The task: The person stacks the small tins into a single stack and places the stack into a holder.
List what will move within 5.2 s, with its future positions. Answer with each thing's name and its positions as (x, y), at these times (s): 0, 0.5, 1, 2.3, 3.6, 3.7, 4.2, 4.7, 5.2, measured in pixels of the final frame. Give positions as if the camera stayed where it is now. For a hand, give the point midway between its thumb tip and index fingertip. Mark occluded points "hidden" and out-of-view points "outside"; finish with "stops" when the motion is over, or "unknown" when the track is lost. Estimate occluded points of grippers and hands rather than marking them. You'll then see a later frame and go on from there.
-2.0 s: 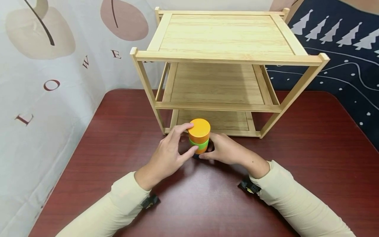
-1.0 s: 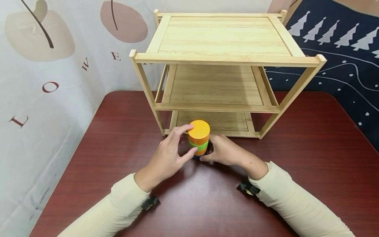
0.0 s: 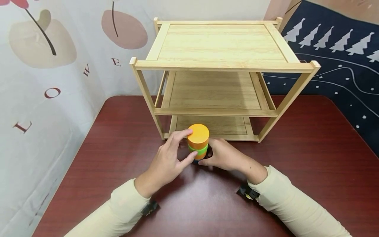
stack of orange, green and blue tins: (198, 144) (197, 140) (198, 138) (203, 127) (210, 119) (211, 117) (214, 113) (217, 105) (220, 97)
left hand: (188, 143) (187, 140) (188, 137) (195, 128) (201, 121) (201, 120) (208, 116) (211, 106) (213, 96)
right hand: (193, 159) (193, 154) (193, 152) (200, 144) (205, 139) (205, 138) (207, 135) (209, 130) (212, 123)

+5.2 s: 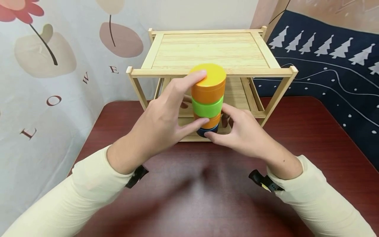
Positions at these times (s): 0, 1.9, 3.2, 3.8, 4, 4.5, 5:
stack of orange, green and blue tins: (208, 101) (213, 50) (217, 20) (212, 15) stops
left hand: (200, 99) (202, 40) (207, 2) outside outside outside (204, 3)
right hand: (203, 125) (207, 86) (206, 61) (202, 53) stops

